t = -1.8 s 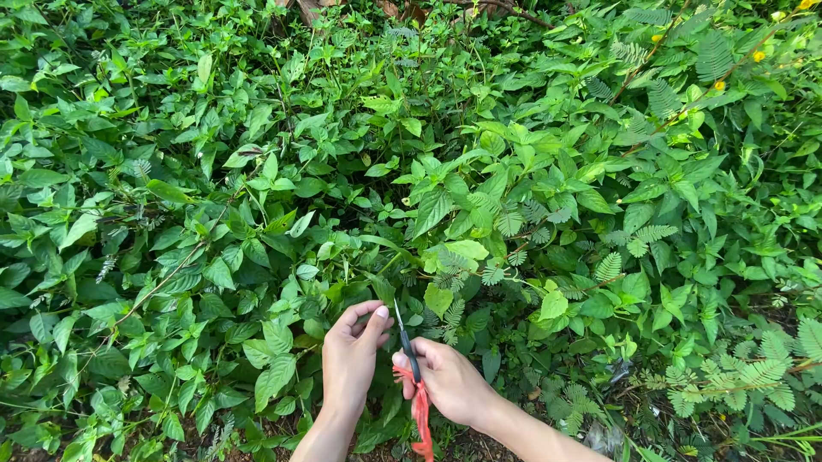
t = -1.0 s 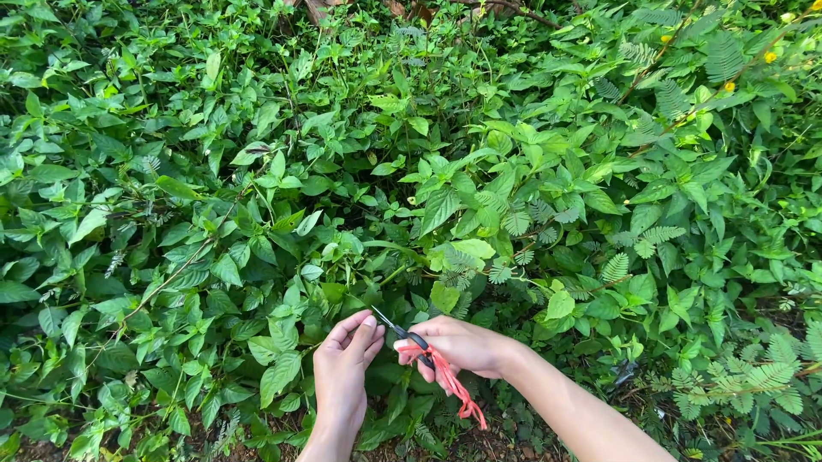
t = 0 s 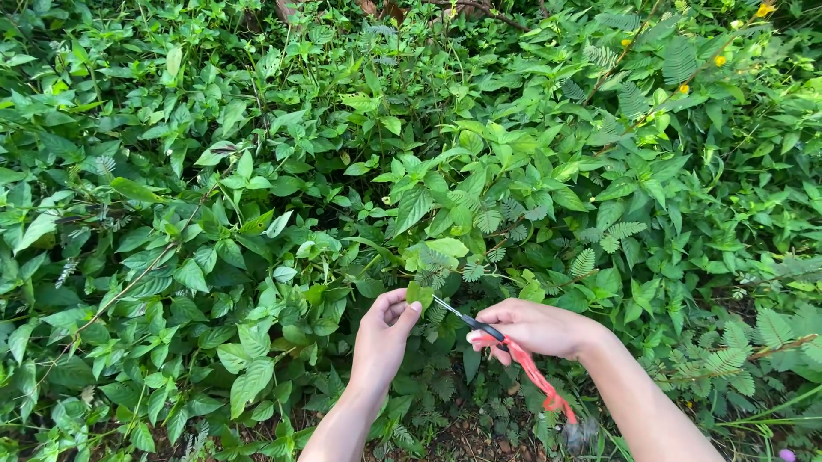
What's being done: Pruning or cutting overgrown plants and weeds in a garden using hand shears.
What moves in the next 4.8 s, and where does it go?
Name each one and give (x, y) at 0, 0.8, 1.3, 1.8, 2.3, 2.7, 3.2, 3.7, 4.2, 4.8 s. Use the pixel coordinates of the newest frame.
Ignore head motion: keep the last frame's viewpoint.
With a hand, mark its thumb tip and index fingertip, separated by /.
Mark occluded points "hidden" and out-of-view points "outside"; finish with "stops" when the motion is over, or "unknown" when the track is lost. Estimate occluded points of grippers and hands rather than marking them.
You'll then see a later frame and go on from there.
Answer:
black scissors with red ribbon: (467, 320) (475, 320) (473, 320) (462, 303) (466, 304) (464, 297) (461, 300) (465, 297) (486, 363) (446, 362)
light green heart-shaped leaf: (419, 295) (414, 299) (437, 319) stops
left hand: (416, 306)/(412, 293) (414, 309)/(412, 293) (428, 262)/(433, 268) (428, 266)/(430, 270) (426, 268)/(428, 273) (429, 270)/(430, 273) (431, 274)/(434, 276) (429, 274)/(433, 273) (403, 316)/(404, 292) (408, 341)/(404, 334)
right hand: (466, 336)/(491, 355) (474, 338)/(476, 353) (473, 344)/(470, 361) (461, 339)/(489, 335) (473, 330)/(496, 320) (470, 323)/(494, 315) (465, 323)/(491, 312) (473, 321)/(494, 315) (481, 390)/(511, 388) (444, 376)/(462, 397)

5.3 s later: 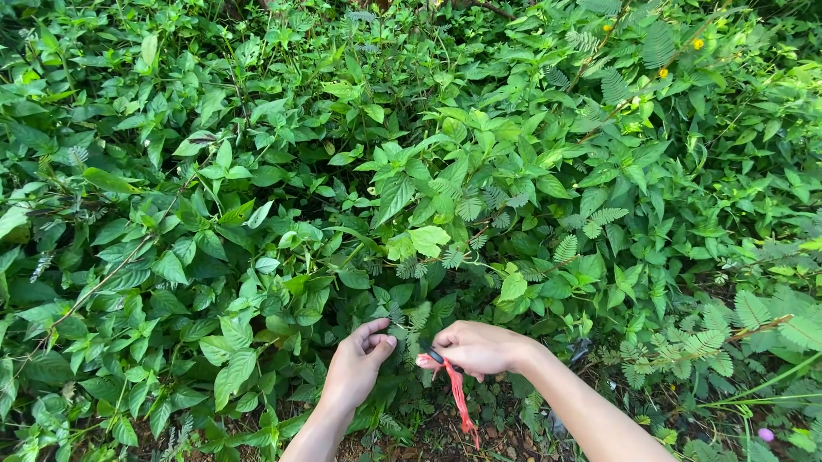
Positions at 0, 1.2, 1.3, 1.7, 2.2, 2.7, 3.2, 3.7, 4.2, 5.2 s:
black scissors with red ribbon: (434, 355) (460, 337) (454, 336) (447, 337) (442, 365) (432, 348) (437, 353) (445, 349) (436, 346) (438, 339)
left hand: (393, 338)/(389, 321) (389, 320)/(382, 312) (395, 316)/(389, 309) (407, 323)/(396, 307) (405, 323)/(397, 304) (405, 327)/(396, 307) (411, 327)/(406, 315) (410, 333)/(415, 333) (411, 337)/(386, 307) (402, 344)/(373, 312)
right hand: (415, 362)/(460, 360) (458, 353)/(464, 363) (450, 355)/(459, 364) (446, 352)/(458, 365) (445, 382)/(454, 401) (427, 353)/(423, 381) (429, 386)/(456, 384) (433, 371)/(458, 381) (433, 369)/(451, 378) (435, 360)/(448, 364)

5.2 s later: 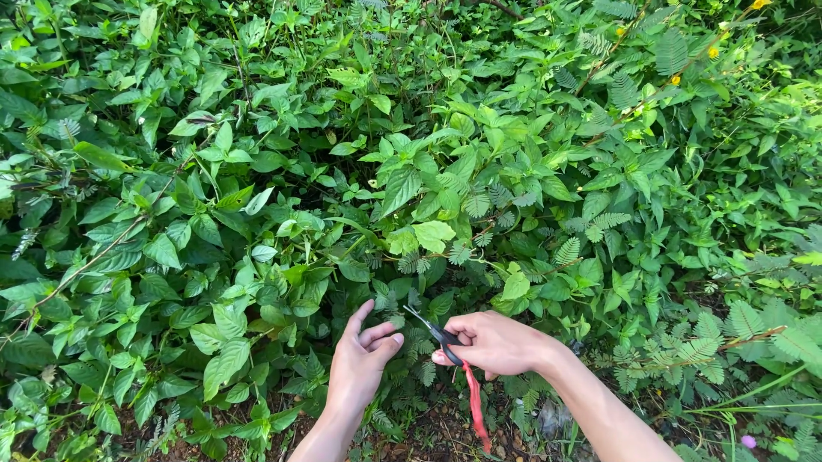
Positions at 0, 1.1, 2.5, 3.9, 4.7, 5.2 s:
black scissors with red ribbon: (438, 334) (422, 329) (436, 359) (683, 410) (779, 436) (762, 387)
feathery mimosa sprig: hidden hidden hidden (813, 352) (781, 353) (742, 349)
left hand: (401, 336)/(371, 302) (384, 322)/(381, 300) (379, 338)/(371, 314) (636, 350)/(637, 340) (760, 358)/(731, 329) (723, 372)/(719, 361)
right hand: (434, 354)/(446, 358) (425, 354)/(440, 350) (426, 383)/(449, 386) (679, 440)/(656, 425) (743, 438)/outside (739, 388)/(726, 394)

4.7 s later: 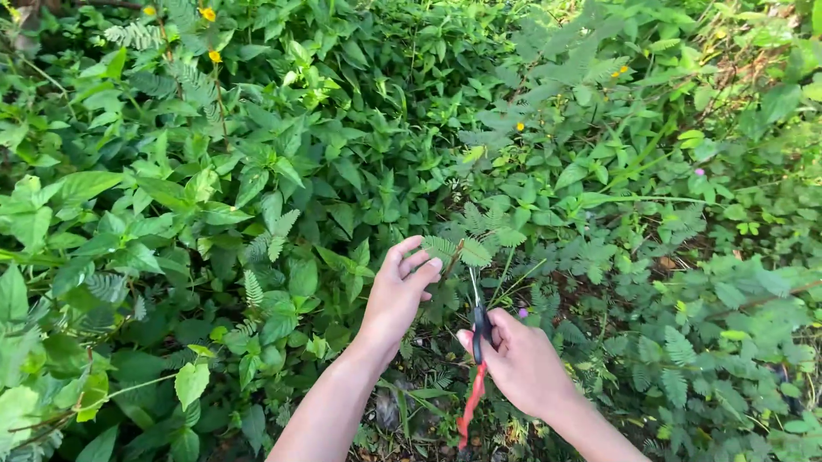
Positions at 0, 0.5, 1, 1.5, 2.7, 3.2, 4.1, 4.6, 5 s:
black scissors with red ribbon: (480, 314) (454, 282) (461, 290) (466, 298) (501, 337) (494, 349) (480, 352) (490, 348) (482, 380)
feathery mimosa sprig: (442, 250) (438, 253) (440, 260) (445, 265) (455, 301) (451, 302) (439, 298) (437, 293) (428, 299)
left hand: (435, 262)/(421, 241) (438, 278)/(440, 266) (449, 288)/(449, 282) (454, 297)/(453, 291) (460, 341)/(466, 334) (457, 339)/(461, 331) (454, 339)/(451, 326) (452, 325)/(454, 311) (399, 283)/(414, 269)
right hand: (457, 336)/(477, 351) (435, 298)/(439, 302) (440, 299)/(441, 310) (446, 312)/(449, 319) (503, 365)/(509, 374) (495, 384)/(514, 378) (486, 380)/(521, 380) (480, 380)/(522, 382) (481, 409)/(481, 417)

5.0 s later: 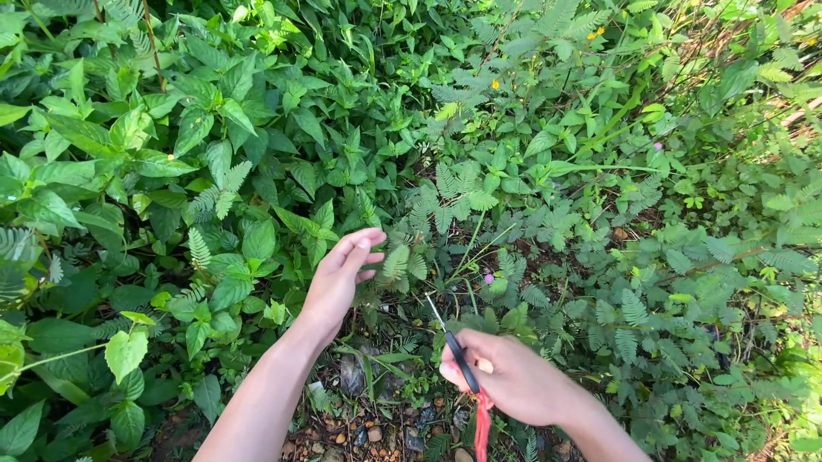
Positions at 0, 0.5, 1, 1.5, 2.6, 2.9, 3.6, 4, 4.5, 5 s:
black scissors with red ribbon: (452, 340) (413, 313) (411, 303) (404, 295) (403, 296) (402, 292) (396, 334) (414, 335) (419, 311) (427, 304)
feathery mimosa sprig: (398, 262) (409, 274) (387, 272) (380, 274) (366, 282) (367, 281) (354, 282) (349, 287) (354, 288) (361, 295)
left hand: (367, 245)/(384, 231) (392, 298)/(396, 281) (376, 300)/(384, 292) (373, 305)/(381, 298) (361, 313)/(370, 305) (360, 314)/(369, 309) (350, 314)/(353, 308) (346, 319)/(351, 312) (349, 321)/(354, 310) (353, 327)/(358, 317)
right hand: (451, 368)/(451, 377) (403, 319)/(404, 348) (398, 312)/(396, 338) (389, 299)/(376, 313) (397, 300)/(373, 319) (391, 297)/(372, 321) (387, 359)/(383, 349) (395, 358)/(415, 359) (411, 342)/(440, 340) (437, 329)/(465, 326)

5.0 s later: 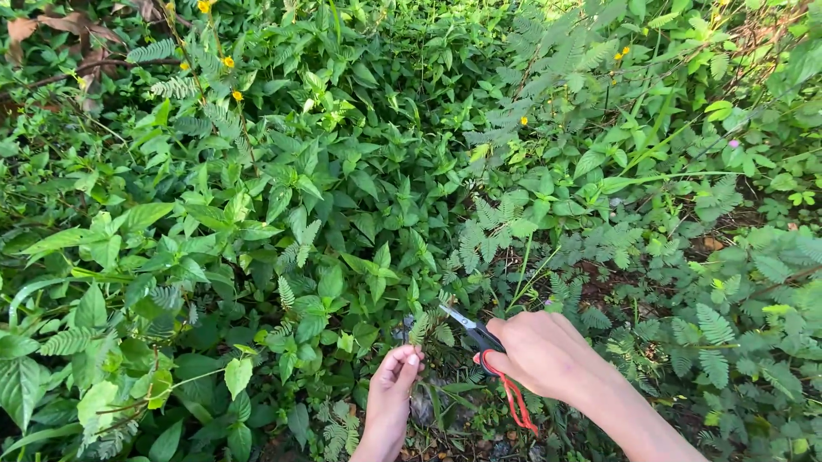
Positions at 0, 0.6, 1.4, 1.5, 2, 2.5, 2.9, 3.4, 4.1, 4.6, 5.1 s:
black scissors with red ribbon: (477, 332) (465, 327) (469, 354) (464, 355) (458, 341) (451, 341) (444, 344) (446, 330) (440, 358) (446, 350) (445, 358)
feathery mimosa sprig: (420, 329) (426, 336) (416, 334) (413, 333) (416, 341) (414, 345) (414, 347) (409, 348) (407, 335) (408, 335) (404, 329)
left hand: (416, 358)/(420, 349) (419, 367)/(424, 359) (408, 365)/(411, 356) (408, 365)/(412, 354) (412, 373)/(417, 363) (409, 379)/(413, 369) (409, 381)/(414, 371) (404, 378)/(410, 367) (408, 367)/(411, 356) (409, 366)/(411, 357) (405, 360)/(408, 350)
right hand: (489, 355)/(516, 352) (469, 352)/(494, 333) (465, 377)/(493, 373) (463, 383)/(493, 371) (466, 359)/(486, 353) (446, 360)/(460, 382) (437, 362)/(472, 372) (437, 349)/(458, 367) (435, 357)/(418, 386) (439, 359)/(427, 380) (442, 365)/(431, 393)

